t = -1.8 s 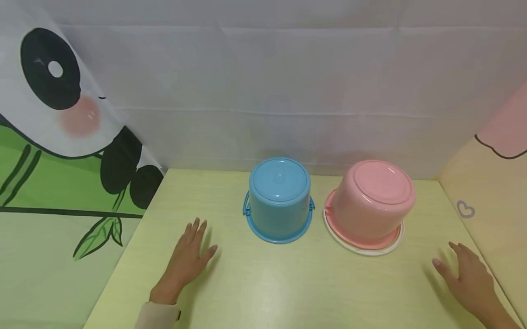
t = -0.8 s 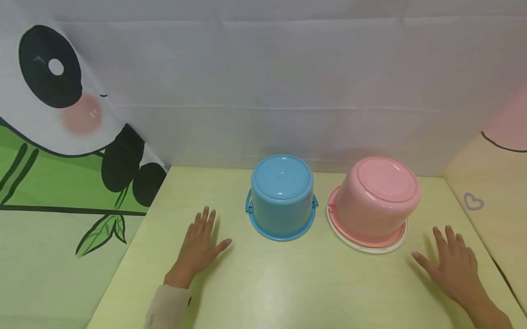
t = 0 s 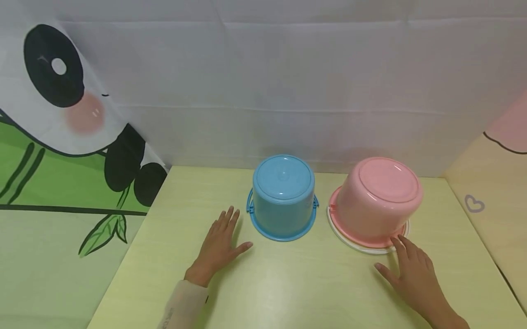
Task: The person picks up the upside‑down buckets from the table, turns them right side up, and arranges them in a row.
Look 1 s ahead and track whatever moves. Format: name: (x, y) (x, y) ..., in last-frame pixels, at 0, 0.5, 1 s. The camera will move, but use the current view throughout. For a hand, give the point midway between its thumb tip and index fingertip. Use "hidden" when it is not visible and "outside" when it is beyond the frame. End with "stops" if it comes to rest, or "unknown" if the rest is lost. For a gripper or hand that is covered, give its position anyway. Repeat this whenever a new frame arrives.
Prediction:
left hand: (237, 226) (247, 228) (251, 229)
right hand: (373, 249) (338, 256) (320, 248)

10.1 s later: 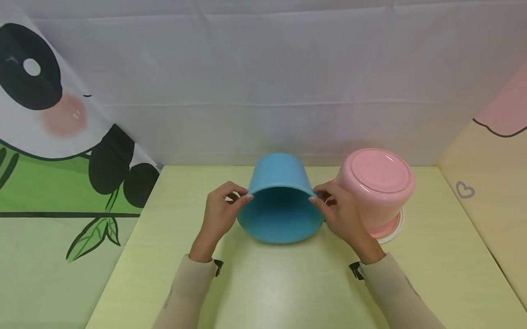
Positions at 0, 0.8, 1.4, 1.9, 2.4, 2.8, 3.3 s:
blue plastic bucket: (280, 197) (277, 202) (278, 203) (275, 204) (275, 197) (274, 192) (276, 186)
left hand: (244, 195) (240, 191) (240, 184) (237, 178) (238, 167) (238, 162) (241, 155)
right hand: (304, 196) (302, 193) (302, 186) (299, 178) (297, 169) (296, 163) (298, 159)

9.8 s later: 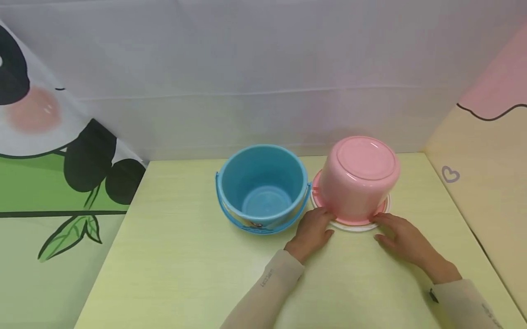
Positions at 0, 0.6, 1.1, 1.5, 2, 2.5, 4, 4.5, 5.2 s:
pink bucket with white handle: (357, 181) (357, 181) (356, 183) (355, 195) (356, 194) (357, 195) (365, 192) stops

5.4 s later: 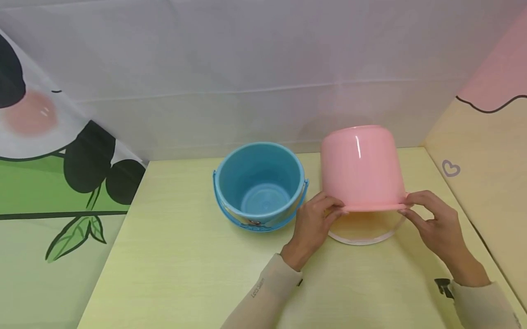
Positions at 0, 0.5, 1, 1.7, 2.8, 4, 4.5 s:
pink bucket with white handle: (362, 171) (363, 169) (358, 167) (363, 167) (360, 171) (362, 184) (364, 184)
left hand: (338, 210) (339, 206) (337, 204) (341, 204) (337, 195) (333, 191) (335, 187)
right hand: (394, 207) (397, 203) (389, 205) (398, 203) (393, 188) (390, 182) (392, 181)

